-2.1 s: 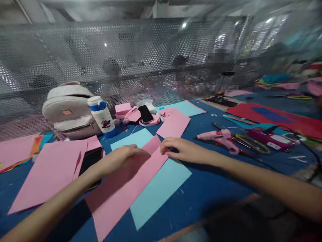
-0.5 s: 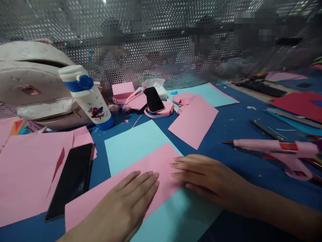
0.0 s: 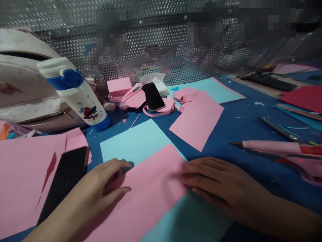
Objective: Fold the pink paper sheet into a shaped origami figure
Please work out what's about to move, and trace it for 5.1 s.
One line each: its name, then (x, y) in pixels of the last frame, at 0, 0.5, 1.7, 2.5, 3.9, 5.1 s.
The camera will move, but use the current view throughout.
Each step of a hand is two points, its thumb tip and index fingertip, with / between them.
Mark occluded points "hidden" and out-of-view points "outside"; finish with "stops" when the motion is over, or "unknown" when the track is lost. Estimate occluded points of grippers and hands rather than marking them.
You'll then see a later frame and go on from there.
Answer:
pink paper sheet with lengthwise creases: (138, 200) (147, 201) (148, 230) outside (161, 198) (150, 205)
left hand: (127, 183)/(131, 168) (135, 187)/(126, 195) (151, 241)/(148, 174) (135, 230)/(122, 221) (120, 187)/(124, 189) outside/(149, 221)
right hand: (194, 187)/(181, 183) (198, 167)/(189, 160) (203, 160)/(193, 155) (194, 179)/(181, 152) (204, 182)/(195, 184) outside/(161, 210)

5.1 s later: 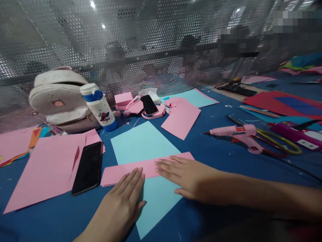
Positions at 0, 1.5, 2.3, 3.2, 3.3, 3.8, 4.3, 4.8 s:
pink paper sheet with lengthwise creases: (148, 169) (149, 169) (109, 177) (149, 170) (149, 169) (154, 169) (146, 167) (150, 156)
left hand: (139, 196)/(148, 175) (117, 198)/(120, 181) (115, 199)/(122, 182) (118, 200)/(122, 181) (118, 200)/(122, 182) (141, 178)/(148, 167) (137, 150)/(143, 150) (142, 146)/(145, 141)
right hand: (173, 194)/(155, 171) (158, 200)/(139, 174) (111, 184)/(103, 168) (185, 198)/(167, 159) (192, 200)/(173, 158) (197, 191)/(182, 157) (180, 144)/(174, 128) (178, 130)/(176, 116)

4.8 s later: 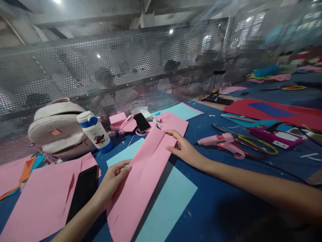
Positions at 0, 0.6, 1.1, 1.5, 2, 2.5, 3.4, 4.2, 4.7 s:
pink paper sheet with lengthwise creases: (142, 175) (143, 179) (149, 186) (141, 191) (138, 187) (134, 190) (136, 184) (138, 186) (141, 186)
left hand: (134, 166)/(137, 160) (133, 185)/(140, 162) (136, 212)/(137, 165) (140, 182)/(143, 184) (130, 171)/(133, 172) (128, 171)/(137, 168) (124, 174)/(131, 157) (128, 181)/(133, 161) (130, 183)/(140, 165)
right hand: (165, 146)/(163, 132) (164, 150)/(161, 139) (164, 155)/(160, 143) (165, 155)/(160, 147) (166, 156)/(170, 159) (169, 157)/(166, 167) (164, 166)/(152, 158) (164, 166)/(153, 161) (164, 160)/(157, 147)

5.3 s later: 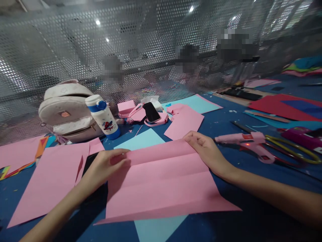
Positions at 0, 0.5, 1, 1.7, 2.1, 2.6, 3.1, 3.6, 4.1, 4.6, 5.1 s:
pink paper sheet with lengthwise creases: (161, 180) (157, 164) (157, 164) (149, 155) (155, 150) (158, 145) (154, 146) (155, 147) (148, 155) (150, 147) (152, 155)
left hand: (128, 158)/(131, 153) (116, 142)/(110, 129) (114, 142)/(102, 124) (104, 138)/(106, 135) (114, 142)/(112, 137) (113, 142)/(112, 139) (101, 140)/(102, 134) (123, 143)/(128, 139) (123, 144)/(123, 138) (122, 143)/(125, 139) (124, 143)/(116, 124)
right hand: (185, 136)/(187, 145) (188, 131)/(185, 126) (185, 133)/(182, 130) (185, 135)/(183, 130) (188, 131)/(187, 122) (192, 125)/(191, 117) (194, 122)/(193, 117) (158, 149)/(147, 124) (143, 146)/(135, 136) (148, 137)/(136, 128) (143, 151)/(134, 123)

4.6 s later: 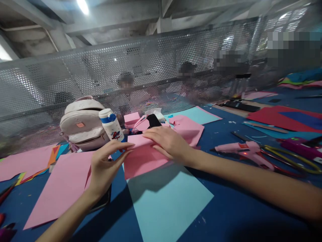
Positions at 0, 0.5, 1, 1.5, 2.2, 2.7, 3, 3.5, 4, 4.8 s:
pink paper sheet with lengthwise creases: (153, 153) (155, 159) (155, 161) (156, 162) (160, 164) (164, 169) (162, 173) (158, 172) (159, 174) (159, 182)
left hand: (130, 149)/(133, 146) (133, 148)/(127, 133) (132, 151)/(133, 145) (130, 149)/(134, 146) (122, 148)/(127, 146) (139, 154)/(141, 152) (139, 158)/(141, 157) (132, 157)/(136, 155) (139, 159)/(143, 158) (140, 162)/(144, 166)
right hand: (152, 145)/(142, 137) (148, 157)/(141, 133) (154, 151)/(146, 146) (152, 151)/(147, 151) (155, 156)/(157, 153) (160, 158)/(165, 157) (157, 162)/(158, 158) (160, 155)/(154, 155) (155, 158)/(152, 159) (151, 160)/(147, 162)

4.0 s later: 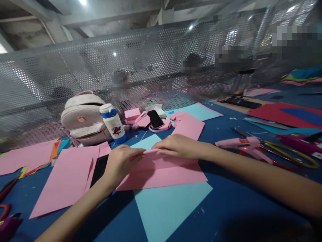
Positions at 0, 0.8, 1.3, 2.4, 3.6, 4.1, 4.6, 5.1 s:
pink paper sheet with lengthwise creases: (160, 168) (160, 176) (163, 164) (157, 162) (150, 165) (149, 189) (148, 183) (146, 177)
left hand: (141, 153)/(145, 153) (142, 156)/(146, 160) (134, 150)/(136, 155) (123, 138)/(122, 142) (130, 151)/(133, 152) (147, 162)/(151, 166) (141, 153)/(140, 163) (139, 153)/(138, 162)
right hand: (157, 152)/(153, 153) (153, 154)/(149, 156) (162, 142)/(161, 146) (160, 143)/(160, 146) (168, 129)/(169, 131) (156, 157)/(154, 160) (165, 136)/(167, 139) (170, 122)/(171, 126)

